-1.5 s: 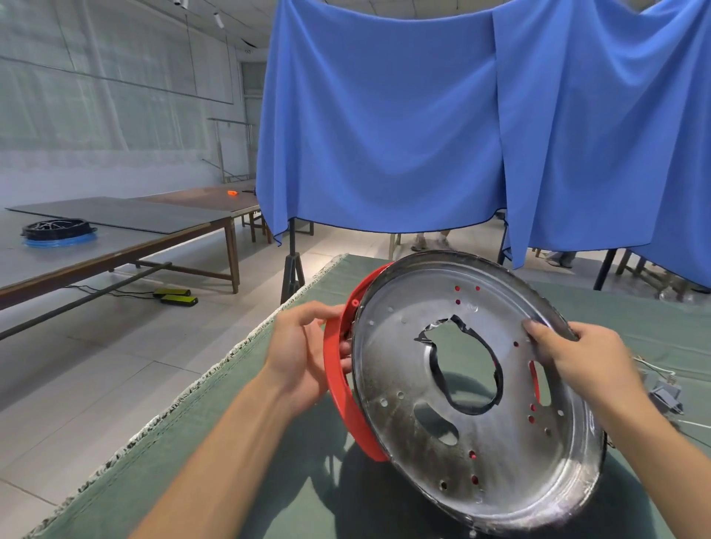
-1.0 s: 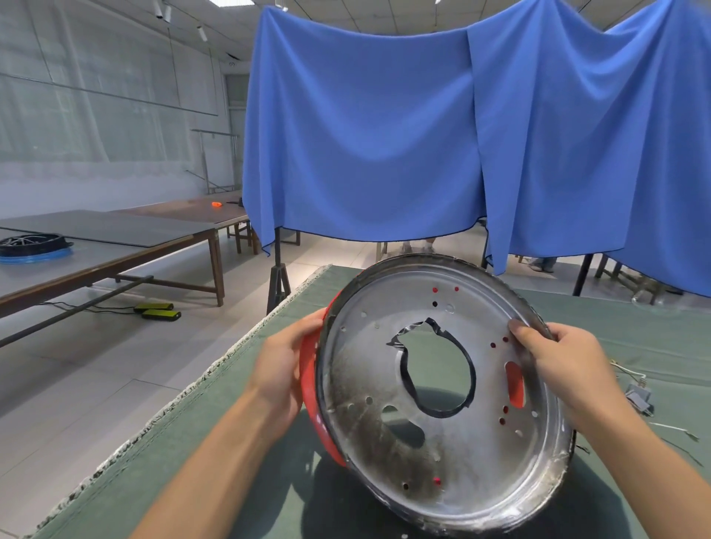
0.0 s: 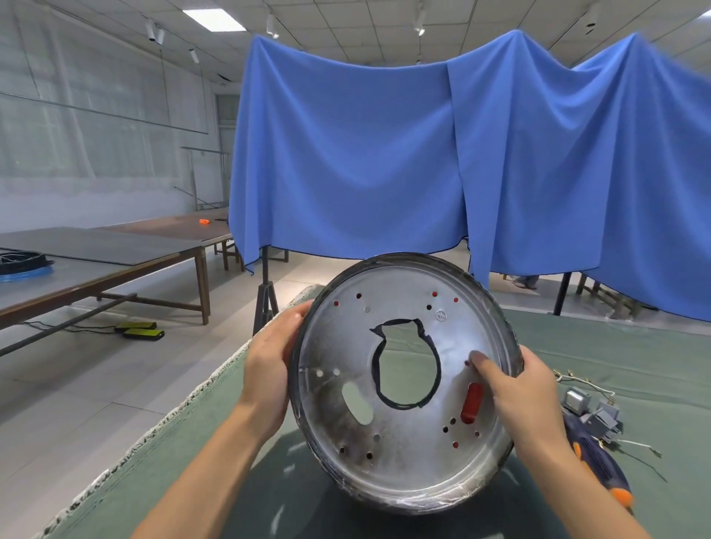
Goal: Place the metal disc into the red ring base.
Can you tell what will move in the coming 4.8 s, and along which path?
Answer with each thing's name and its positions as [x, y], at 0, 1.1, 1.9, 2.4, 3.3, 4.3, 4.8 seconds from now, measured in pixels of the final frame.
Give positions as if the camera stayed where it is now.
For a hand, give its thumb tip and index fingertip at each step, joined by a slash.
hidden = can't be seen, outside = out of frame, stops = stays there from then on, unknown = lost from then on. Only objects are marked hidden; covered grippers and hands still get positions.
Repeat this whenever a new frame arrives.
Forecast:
perforated metal disc: [404, 381] [438, 404] [459, 425] [436, 432] [424, 416] [401, 395] [400, 398]
red plastic ring base: [400, 376] [433, 399] [388, 355] [374, 349] [382, 363] [398, 385] [402, 398]
left hand: [298, 312]/[325, 303] [352, 350]/[362, 292] [338, 267]/[356, 280] [305, 324]/[334, 285] [335, 300]/[342, 281] [323, 288]/[340, 267] [315, 286]/[342, 302]
right hand: [471, 349]/[481, 353] [510, 338]/[532, 332] [538, 364]/[565, 355] [510, 372]/[532, 353] [480, 308]/[487, 319] [488, 285]/[484, 305] [478, 286]/[485, 312]

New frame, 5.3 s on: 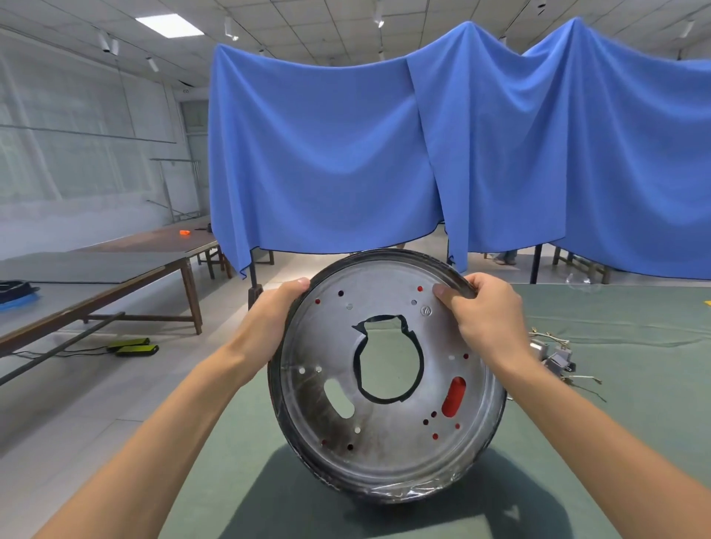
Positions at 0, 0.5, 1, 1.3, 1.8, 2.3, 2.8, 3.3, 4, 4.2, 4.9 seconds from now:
perforated metal disc: [388, 373] [382, 378] [386, 376] [382, 376] [387, 384] [394, 383] [393, 391] stops
red plastic ring base: [387, 371] [380, 376] [384, 376] [381, 375] [387, 380] [393, 380] [394, 388] stops
left hand: [310, 273]/[340, 298] [305, 274]/[334, 297] [306, 270]/[333, 306] [303, 273]/[320, 313] [310, 278]/[319, 313] [310, 282]/[341, 291] [314, 284]/[344, 289] [313, 312]/[337, 300] [307, 318]/[308, 326] stops
right hand: [435, 280]/[445, 295] [429, 279]/[440, 291] [442, 279]/[442, 291] [449, 293]/[432, 296] [455, 304]/[437, 310] [453, 284]/[440, 298] [452, 295]/[439, 310] [453, 292]/[440, 302] [456, 296]/[444, 308] [459, 301]/[452, 317] [461, 302]/[455, 318]

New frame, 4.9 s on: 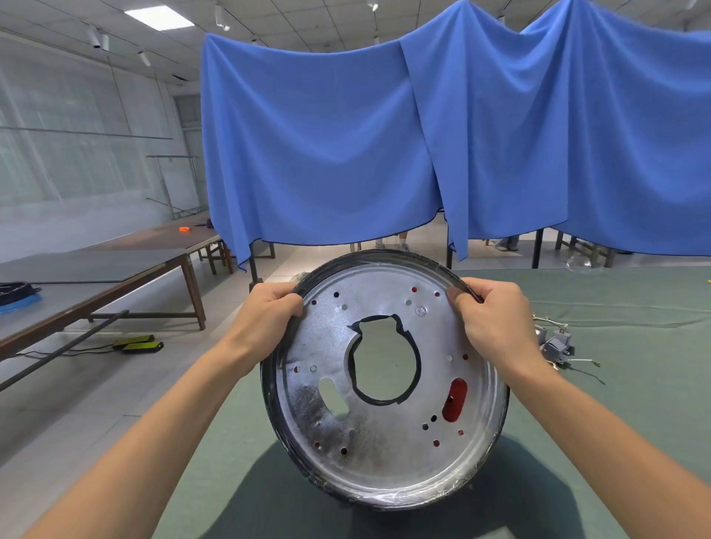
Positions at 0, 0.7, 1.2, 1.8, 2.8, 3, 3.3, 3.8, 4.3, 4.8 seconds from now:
perforated metal disc: [384, 377] [374, 365] [398, 377] [420, 313] [398, 344] [402, 344] [384, 335] [374, 358] [378, 371] [375, 380]
red plastic ring base: [384, 374] [361, 368] [365, 375] [376, 389] [382, 391] [372, 392] [362, 379] [358, 378] [361, 368] [367, 375]
left hand: [301, 308]/[298, 320] [282, 324]/[280, 329] [296, 313]/[312, 304] [304, 330]/[315, 327] [305, 337]/[321, 324] [294, 302]/[311, 306] [263, 290]/[300, 306] [294, 330]/[302, 309] [294, 302]/[311, 302] [284, 317]/[289, 316]
right hand: [456, 288]/[450, 304] [451, 326]/[450, 326] [472, 307]/[462, 327] [517, 305]/[494, 317] [441, 278]/[455, 254] [446, 252]/[453, 273] [470, 302]/[467, 315] [453, 338]/[462, 332] [446, 294]/[448, 319] [443, 298]/[437, 318]

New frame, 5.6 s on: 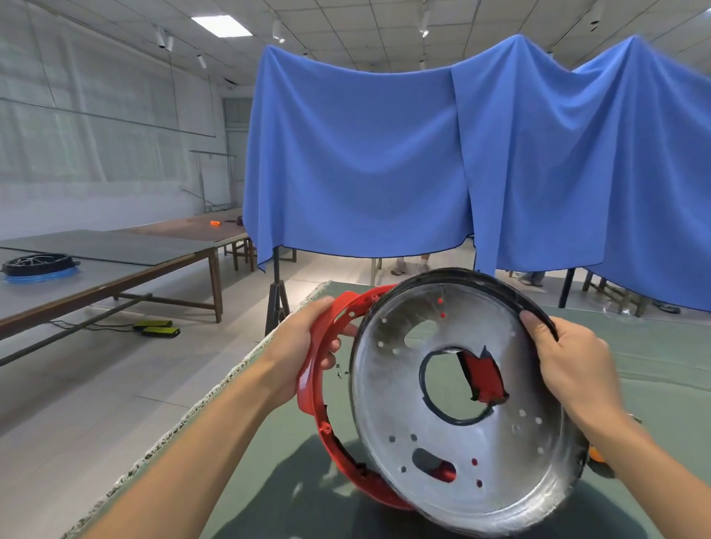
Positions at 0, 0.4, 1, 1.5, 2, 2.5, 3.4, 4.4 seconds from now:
perforated metal disc: [467, 400] [466, 394] [444, 392] [445, 407] [446, 410] [441, 415] [417, 391] [416, 391]
red plastic ring base: [402, 395] [402, 393] [385, 380] [379, 366] [378, 337] [386, 347] [412, 386] [413, 390]
left hand: [333, 298]/[352, 319] [328, 300]/[357, 299] [304, 306]/[327, 301] [308, 297]/[316, 296] [282, 298]/[305, 305] [296, 293]/[317, 295] [319, 296]/[350, 315] [333, 318]/[352, 322]
right hand: [529, 306]/[540, 352] [535, 308]/[545, 356] [524, 317]/[526, 361] [518, 330]/[524, 375] [515, 334]/[516, 374] [521, 334]/[515, 371] [502, 316]/[503, 334] [499, 313]/[506, 326]

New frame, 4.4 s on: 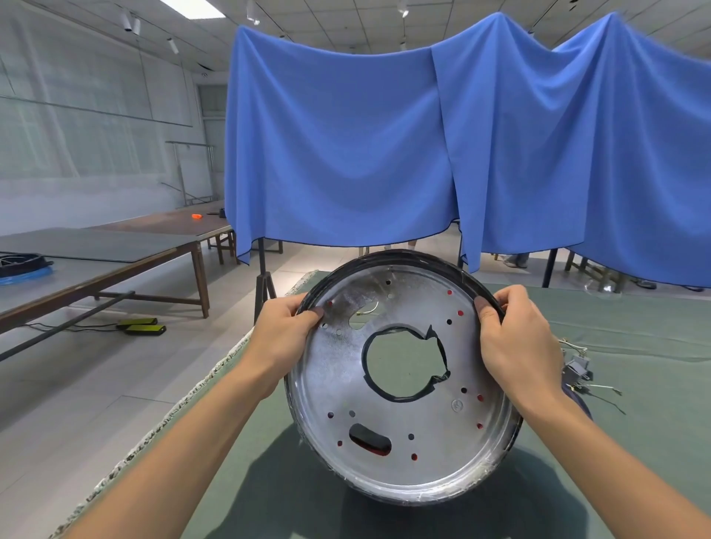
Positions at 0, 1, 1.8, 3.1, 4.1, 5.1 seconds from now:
left hand: [317, 307]/[336, 310] [310, 308]/[316, 320] [308, 316]/[319, 324] [310, 323]/[326, 317] [313, 317]/[330, 313] [317, 315]/[334, 309]
right hand: [483, 295]/[491, 307] [478, 295]/[479, 310] [473, 287]/[480, 322] [466, 293]/[473, 327] [478, 301]/[483, 335] [480, 300]/[487, 334]

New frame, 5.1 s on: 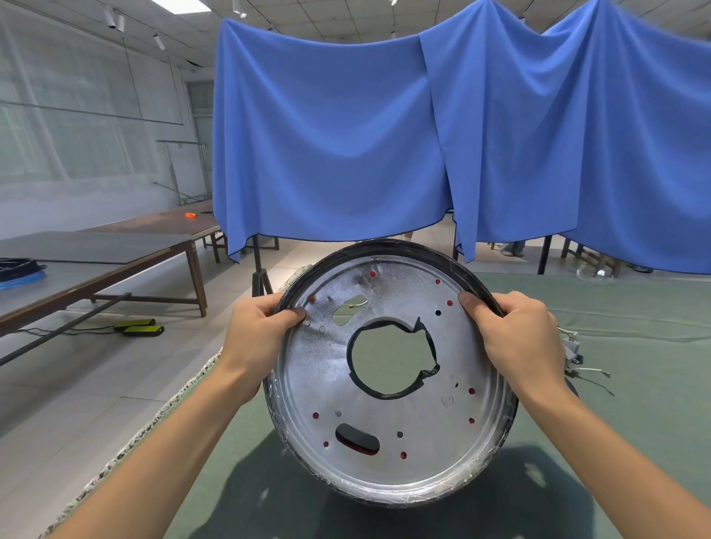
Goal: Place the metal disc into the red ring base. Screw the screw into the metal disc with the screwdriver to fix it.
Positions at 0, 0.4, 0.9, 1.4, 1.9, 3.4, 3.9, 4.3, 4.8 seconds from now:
perforated metal disc: [392, 372] [393, 373] [396, 375] [394, 375] [391, 398] [391, 405] stops
red plastic ring base: [391, 372] [392, 373] [395, 375] [393, 374] [386, 420] hidden [387, 429] stops
small screw: hidden hidden hidden hidden hidden [332, 343] [323, 349] [314, 312] [419, 289]
left hand: [302, 309]/[318, 302] [305, 307]/[321, 305] [309, 307]/[326, 308] [305, 310]/[322, 303] [308, 351]/[307, 357] [312, 341]/[338, 339] [323, 346]/[324, 350] [310, 310]/[310, 317] [414, 289]/[416, 290]
right hand: [465, 288]/[473, 322] [469, 291]/[481, 329] [471, 293]/[480, 329] [467, 291]/[477, 325] [446, 332]/[468, 359] [397, 310]/[409, 322] [396, 308]/[416, 328] [417, 296]/[427, 319] [520, 348]/[530, 346]

